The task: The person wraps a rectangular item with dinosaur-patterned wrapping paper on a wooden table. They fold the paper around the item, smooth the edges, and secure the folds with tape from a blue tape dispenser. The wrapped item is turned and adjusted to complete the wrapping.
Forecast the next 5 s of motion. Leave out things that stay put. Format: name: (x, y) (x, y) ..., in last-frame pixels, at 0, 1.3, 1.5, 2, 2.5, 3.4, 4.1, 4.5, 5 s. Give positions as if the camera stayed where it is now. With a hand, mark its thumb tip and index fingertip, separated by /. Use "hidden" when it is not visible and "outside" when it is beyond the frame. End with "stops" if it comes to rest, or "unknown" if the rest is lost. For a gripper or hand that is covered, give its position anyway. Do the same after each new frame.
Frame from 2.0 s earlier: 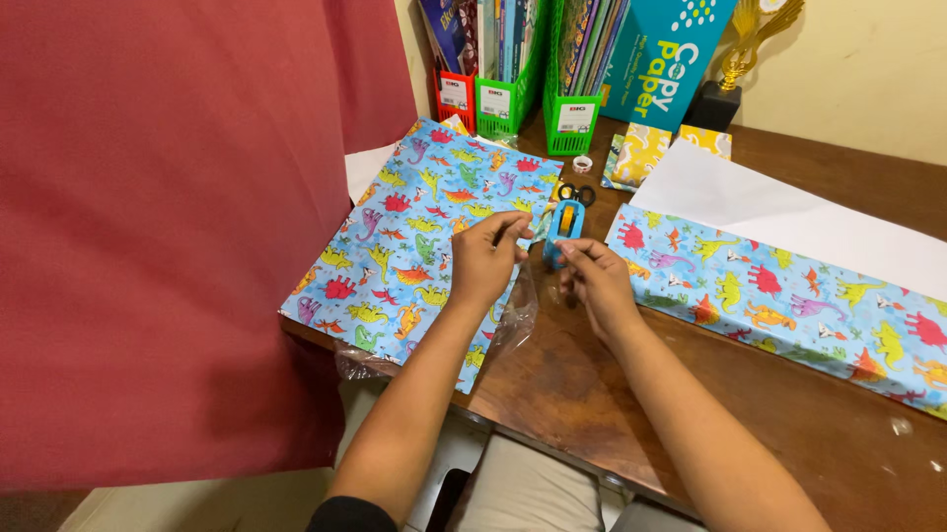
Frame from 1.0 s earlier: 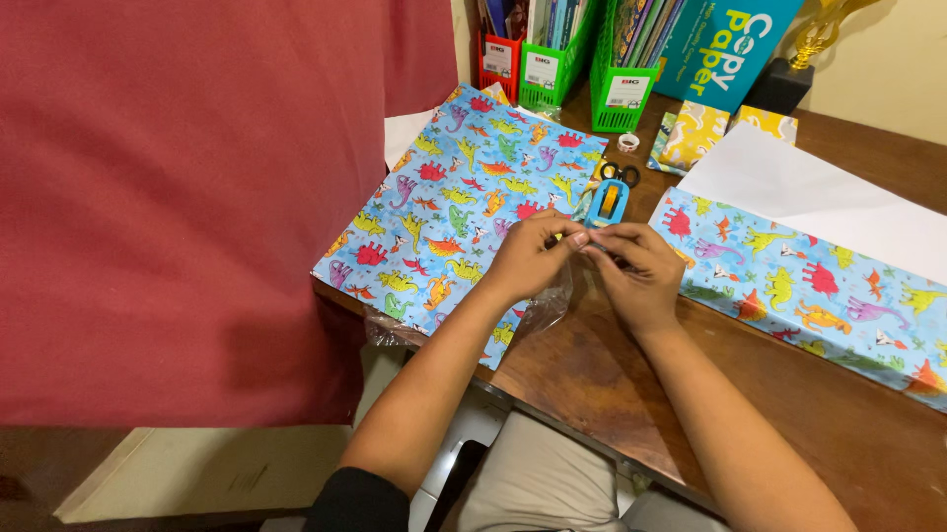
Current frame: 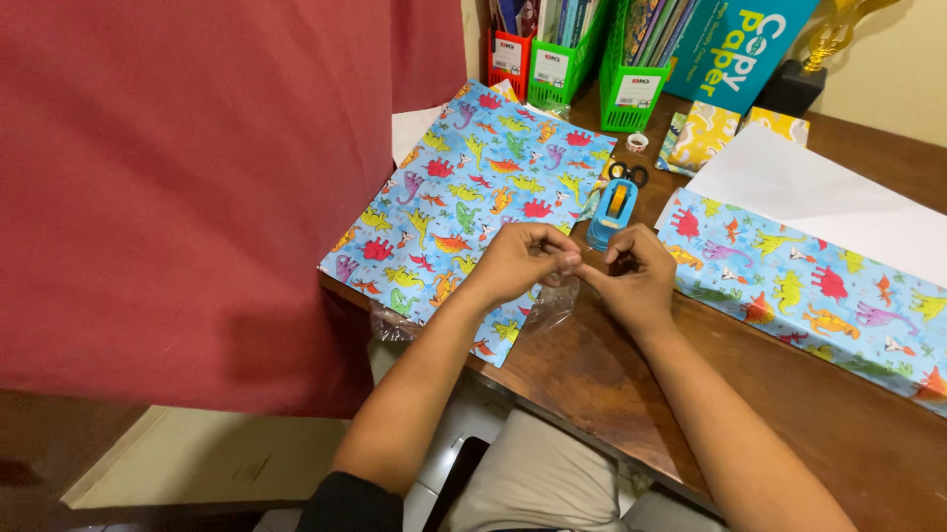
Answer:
crumpled piece of clear tape: (573, 265) (446, 330) (439, 340) (460, 356) hidden hidden hidden hidden hidden
strip of clear tape: hidden hidden hidden hidden hidden hidden (599, 255) (599, 257) (756, 267)
left hand: (576, 256)/(576, 256) (455, 321)/(456, 322) (453, 336)/(450, 338) (443, 347)/(453, 346) (525, 247)/(530, 243) (611, 224)/(602, 232) (595, 262)/(584, 267) (593, 266)/(582, 267) (743, 285)/(752, 255)
right hand: (574, 260)/(615, 262) (508, 331)/(520, 320) (511, 329)/(523, 319) (518, 321)/(525, 311) (616, 235)/(619, 227) (619, 243)/(618, 216) (612, 240)/(618, 227) (606, 247)/(615, 224) (813, 227)/(828, 210)

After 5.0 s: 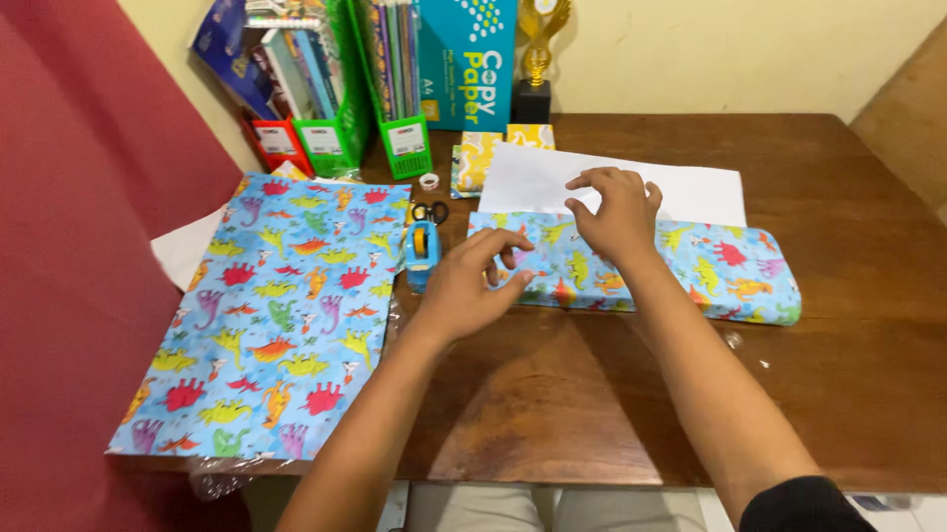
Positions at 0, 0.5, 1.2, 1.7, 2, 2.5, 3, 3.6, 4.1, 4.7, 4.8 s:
long package in blue dinosaur wrapping paper: (633, 266) (621, 260) (612, 256) (622, 262) (623, 266) (623, 269) (611, 269) (600, 267) stops
left hand: (525, 280)/(521, 252) (609, 279)/(594, 240) (605, 277)/(589, 236) (600, 269)/(604, 230) (585, 267)/(586, 230) (573, 257)/(579, 233) (561, 251)/(563, 229) (551, 263)/(551, 228) (547, 257)/(539, 231) (578, 266)/(569, 246) (589, 271)/(579, 250)
right hand: (568, 206)/(572, 190) (603, 211)/(617, 160) (606, 180)/(620, 162) (624, 247)/(615, 241) (621, 254)/(616, 247) (621, 256)/(614, 251) (578, 311)/(598, 252) (567, 306)/(573, 259) (572, 312)/(603, 236) (578, 308)/(593, 243) (585, 306)/(592, 248)

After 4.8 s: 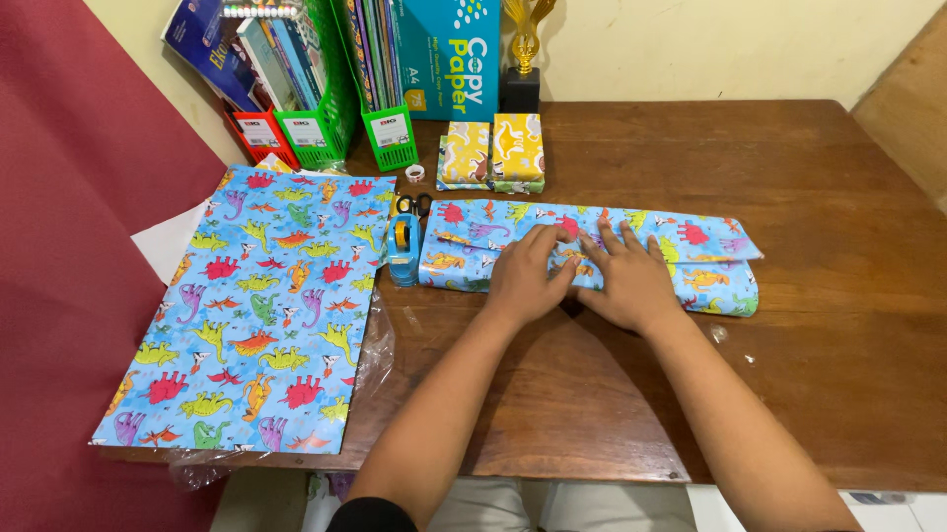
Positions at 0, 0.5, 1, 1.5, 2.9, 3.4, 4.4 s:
strip of clear tape: hidden (547, 241) (567, 244) (574, 252) (573, 259) hidden hidden
left hand: (576, 259)/(566, 238) (544, 227)/(539, 238) (563, 230)/(555, 247) (568, 239)/(558, 248) (569, 243)/(550, 251) (573, 252)/(549, 253) (549, 264)/(543, 255)
right hand: (575, 294)/(583, 235) (553, 291)/(558, 247) (566, 282)/(575, 244) (583, 250)/(592, 236) (579, 280)/(572, 248) (560, 295)/(584, 274) (564, 296)/(564, 251)

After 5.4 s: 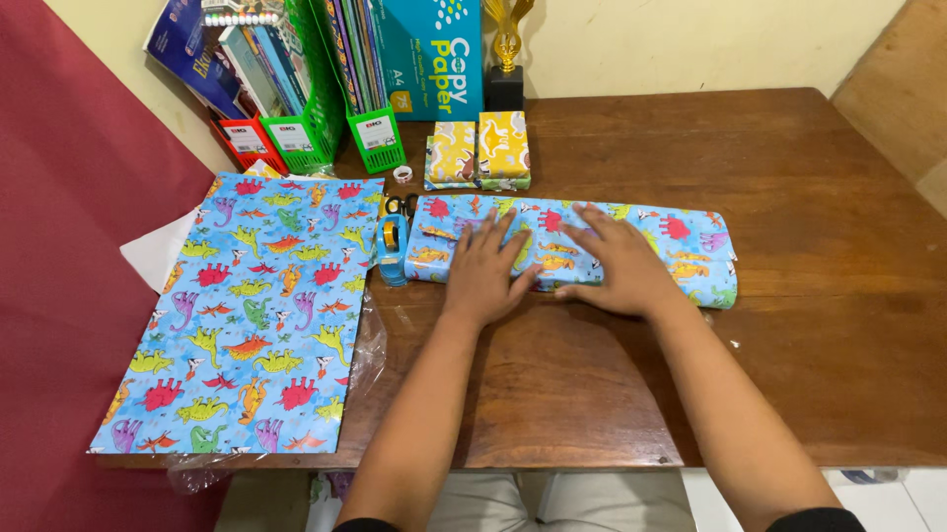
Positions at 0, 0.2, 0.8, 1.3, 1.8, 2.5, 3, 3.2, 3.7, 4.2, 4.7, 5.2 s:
long package in blue dinosaur wrapping paper: (570, 250) (568, 250) (594, 243) stops
strip of clear tape: hidden hidden hidden hidden hidden hidden (386, 259) (392, 267) (390, 269) (394, 279) hidden hidden
left hand: (540, 267)/(526, 230) (541, 279)/(524, 238) (532, 266)/(507, 234) (495, 244)/(488, 235) (381, 229)/(363, 223) (389, 243)/(386, 256) (387, 259)/(386, 269) (393, 269)/(391, 275) (391, 274)/(391, 281) (393, 285)/(391, 290) (394, 286)/(395, 293) (393, 288)/(394, 299)
right hand: (564, 294)/(566, 227) (558, 296)/(556, 231) (585, 286)/(582, 229) (515, 286)/(516, 253) (403, 276)/(391, 234) (401, 271)/(387, 238) (408, 268)/(389, 248) (401, 270)/(389, 253) (390, 263)/(393, 251) (391, 270)/(393, 250) stops

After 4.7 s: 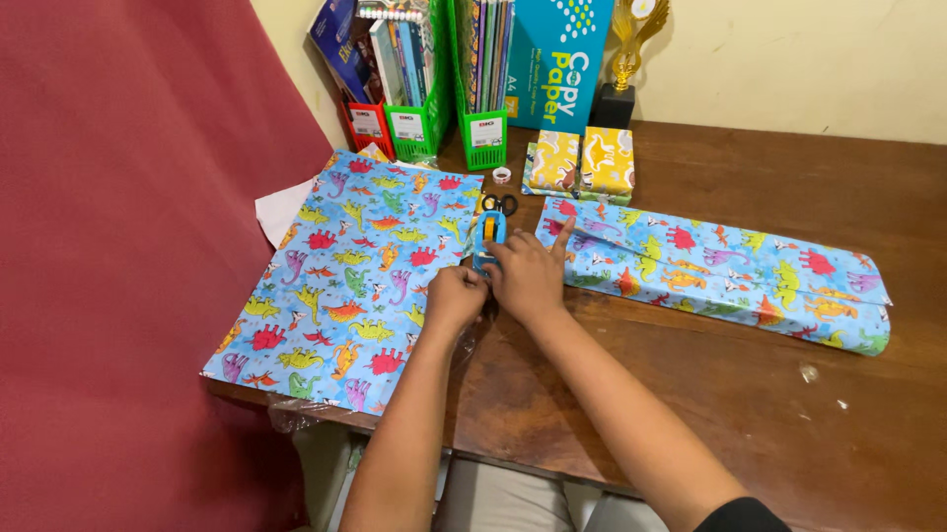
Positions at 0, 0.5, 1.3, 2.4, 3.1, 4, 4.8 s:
long package in blue dinosaur wrapping paper: (707, 270) (707, 270) (710, 273) (682, 284) stops
strip of clear tape: hidden hidden (604, 260) (655, 265) (655, 260) (642, 263) (643, 265)
left hand: (484, 281)/(483, 288) (483, 283)/(481, 293) (600, 260)/(596, 256) (656, 269)/(648, 265) (652, 270)/(643, 269) (642, 270)/(623, 264) (639, 272)/(621, 266)
right hand: (490, 266)/(488, 248) (490, 270)/(489, 251) (650, 282)/(676, 241) (664, 260)/(650, 267) (657, 249)/(662, 252) (648, 254)/(653, 252) (644, 259)/(657, 251)

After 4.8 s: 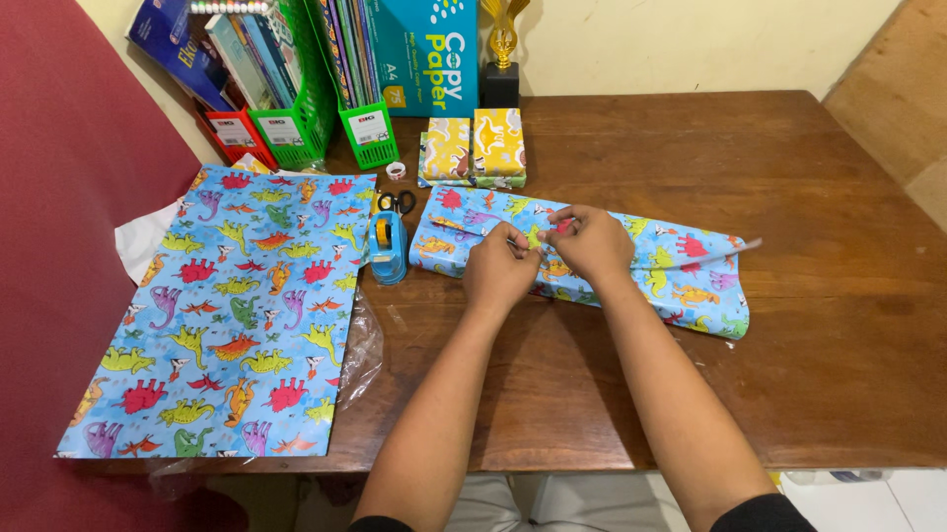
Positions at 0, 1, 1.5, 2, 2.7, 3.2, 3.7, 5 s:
long package in blue dinosaur wrapping paper: (579, 259) (576, 260) (574, 260) (573, 260) (583, 243) stops
left hand: (538, 252)/(521, 249) (539, 251)/(535, 249) (539, 254)/(534, 255) (537, 247)/(528, 262) (546, 266)/(541, 241) (535, 253)/(487, 223) (562, 271)/(553, 232) (405, 245)/(397, 236)
right hand: (542, 237)/(554, 227) (542, 299)/(541, 248) (551, 293)/(542, 253) (560, 287)/(540, 251) (551, 286)/(545, 246) (597, 240)/(609, 212) (584, 248)/(583, 217) (445, 289)/(432, 257)

